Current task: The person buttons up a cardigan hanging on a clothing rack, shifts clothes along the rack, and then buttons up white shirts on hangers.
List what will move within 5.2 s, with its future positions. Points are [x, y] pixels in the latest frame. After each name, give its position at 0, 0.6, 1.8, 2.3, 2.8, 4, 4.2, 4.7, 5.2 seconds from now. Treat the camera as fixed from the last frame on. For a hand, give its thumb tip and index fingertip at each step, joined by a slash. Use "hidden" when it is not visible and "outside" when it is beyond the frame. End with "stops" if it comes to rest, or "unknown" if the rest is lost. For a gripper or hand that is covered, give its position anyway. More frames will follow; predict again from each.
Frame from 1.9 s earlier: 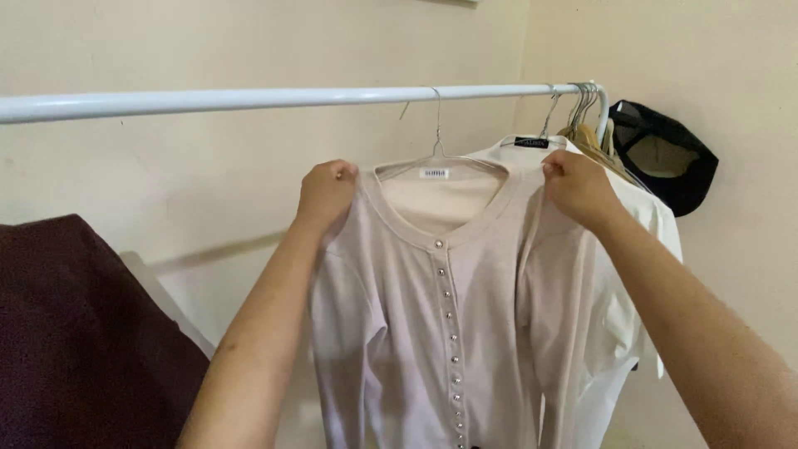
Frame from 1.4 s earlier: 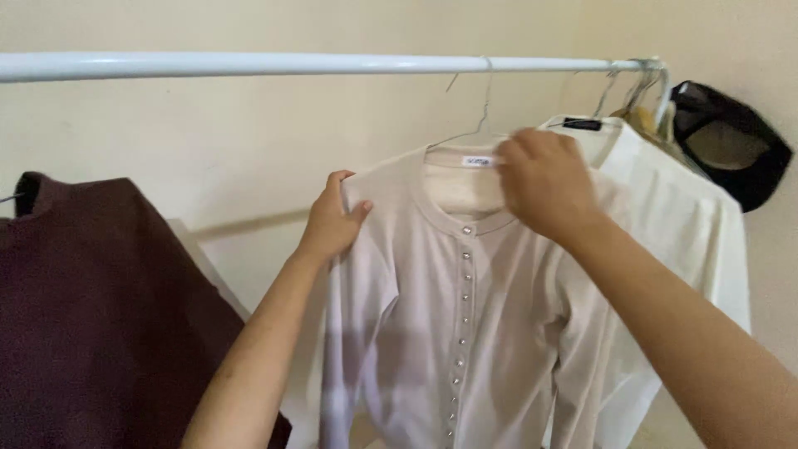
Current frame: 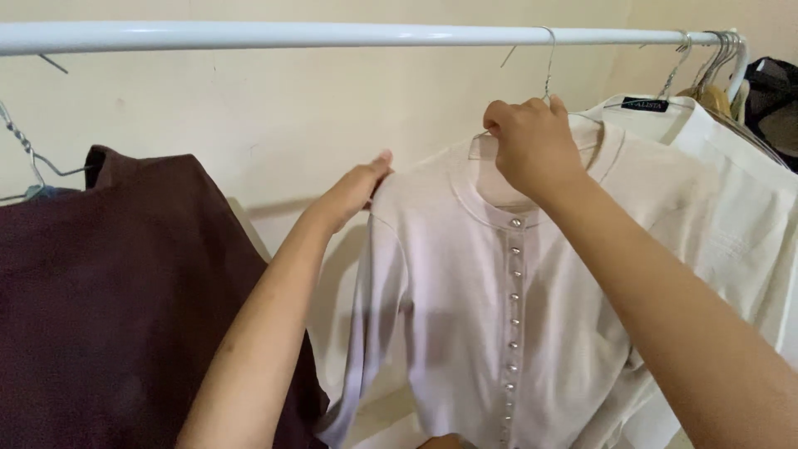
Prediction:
pale pink cardigan on wire hanger: [514, 293] [523, 280] [521, 285] [511, 289] [508, 285] [495, 270] [506, 281] [491, 271] [500, 277]
left hand: [387, 157]/[403, 188] [434, 168]/[448, 181] [387, 171]/[403, 197] [396, 167]/[404, 200] [390, 197]/[372, 184] [547, 112]/[525, 120] [542, 114]/[522, 125] [535, 112]/[515, 124] [535, 113]/[516, 125]
right hand: [504, 129]/[494, 130] [502, 128]/[497, 135] [497, 134]/[494, 140] [494, 142]/[493, 143] [495, 134]/[494, 138] [637, 163]/[627, 167] [644, 165]/[647, 168] [660, 239]/[661, 242] [718, 195]/[707, 207]

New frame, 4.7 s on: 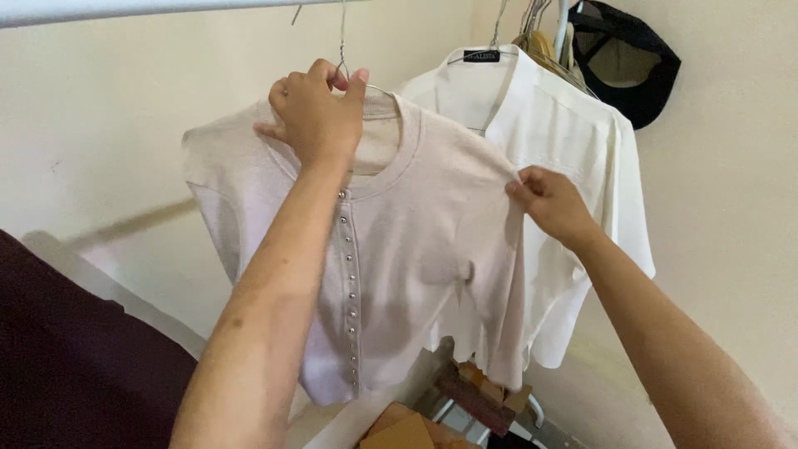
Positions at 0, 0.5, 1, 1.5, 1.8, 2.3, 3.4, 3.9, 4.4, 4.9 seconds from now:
pale pink cardigan on wire hanger: [362, 249] [371, 254] [369, 250] [388, 243] [384, 240] [336, 258] [362, 280] [308, 317] outside outside
left hand: [365, 79]/[349, 94] [366, 80]/[350, 95] [363, 82]/[345, 97] [298, 189]/[280, 167] [304, 287]/[294, 307] [224, 262]/[190, 268] [336, 101]/[331, 111] [245, 123]/[257, 124] outside outside
right hand: [507, 188]/[511, 190] [543, 141]/[539, 153] [497, 244]/[511, 241] [535, 229]/[545, 231] [476, 270]/[497, 264] [458, 268]/[439, 271] [387, 118]/[389, 118] [259, 149]/[248, 132] outside outside

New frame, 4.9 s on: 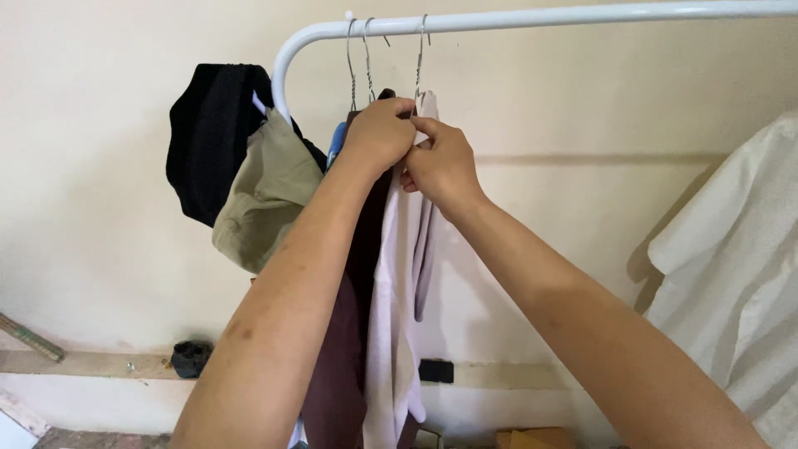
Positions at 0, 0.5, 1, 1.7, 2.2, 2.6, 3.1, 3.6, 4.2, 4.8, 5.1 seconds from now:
pale pink cardigan on wire hanger: [397, 281] [511, 223] stops
white embroidered shirt on wire hanger: [742, 287] [742, 287] [742, 287] [742, 287] outside outside [761, 311] outside outside outside outside
left hand: [400, 128]/[410, 105] [502, 91]/[474, 16] outside outside outside outside [669, 183]/[672, 133] [748, 126]/[751, 102] [756, 178]/[751, 128] [630, 142]/[627, 142] [613, 165]/[619, 172]
right hand: [409, 153]/[406, 123] [509, 123]/[543, 88] outside outside outside outside outside outside outside outside outside

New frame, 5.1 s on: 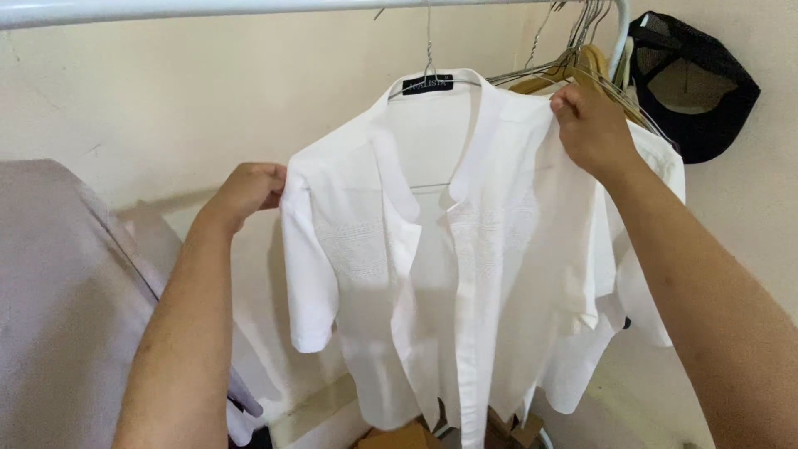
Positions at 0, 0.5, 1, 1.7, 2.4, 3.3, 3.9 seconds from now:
white embroidered shirt on wire hanger: [439, 256] [435, 256] [433, 239] [443, 231] [438, 235] [439, 247] [436, 242]
left hand: [285, 170]/[295, 175] [286, 164]/[293, 158] [405, 215]/[374, 180] [452, 227]/[450, 208] [417, 214]/[410, 211] [424, 214]/[419, 207] [425, 213]/[425, 211]
right hand: [555, 102]/[554, 110] [587, 144]/[586, 139] [463, 201]/[478, 195] [458, 220]/[453, 219] [458, 218]/[454, 216] [444, 224]/[436, 220] [442, 220]/[440, 216]

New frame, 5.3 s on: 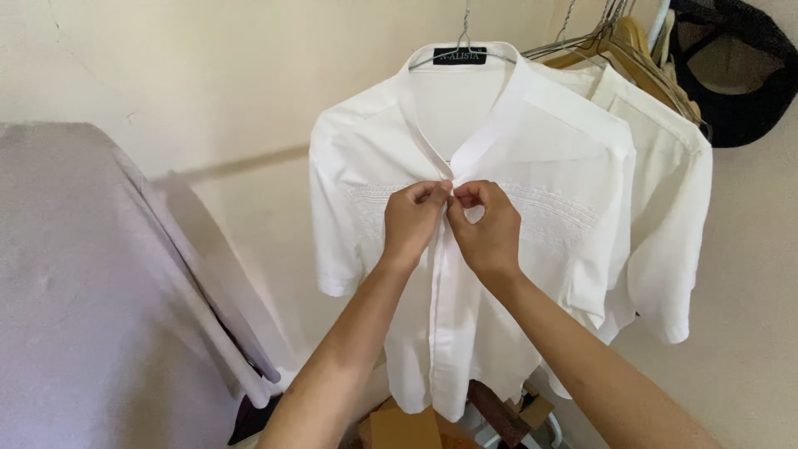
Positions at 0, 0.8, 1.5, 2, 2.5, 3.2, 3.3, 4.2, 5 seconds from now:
white embroidered shirt on wire hanger: [455, 227] [456, 228] [451, 227] [451, 228] [445, 225] [446, 217] [446, 216] [447, 217] [440, 216]
left hand: [446, 184]/[451, 191] [451, 194]/[452, 196] [438, 193]/[437, 186] [441, 186]/[442, 191] [435, 188]/[440, 191] [435, 212]/[441, 203] [435, 217]/[439, 207] [437, 248]/[438, 242] [427, 246]/[434, 234]
right hand: [452, 200]/[458, 196] [462, 199]/[462, 195] [450, 197]/[452, 194] [446, 204]/[453, 196] [445, 196]/[451, 198] [447, 227]/[449, 215] [451, 226]/[449, 219] [459, 249]/[458, 242] [461, 255]/[443, 247]

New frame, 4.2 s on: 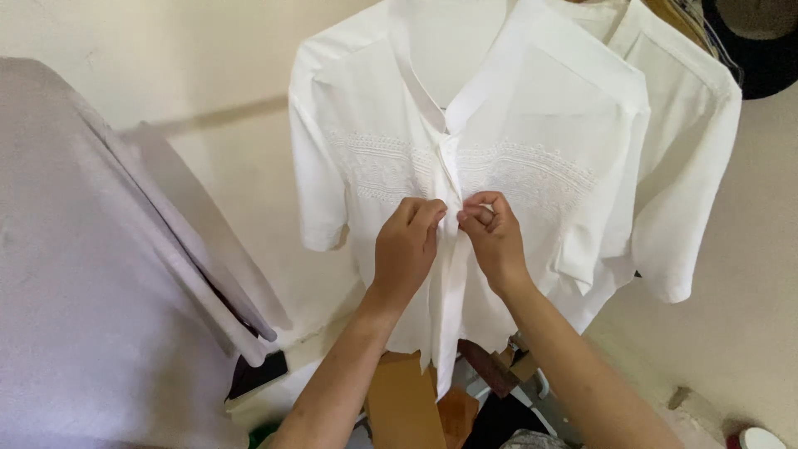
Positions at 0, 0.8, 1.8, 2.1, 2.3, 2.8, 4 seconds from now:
right hand: [463, 214]/[462, 206] [465, 221]/[445, 212] [453, 200]/[465, 200] [451, 203]/[458, 197] [444, 204]/[450, 201] [442, 211]/[442, 211] [442, 216]/[444, 219]

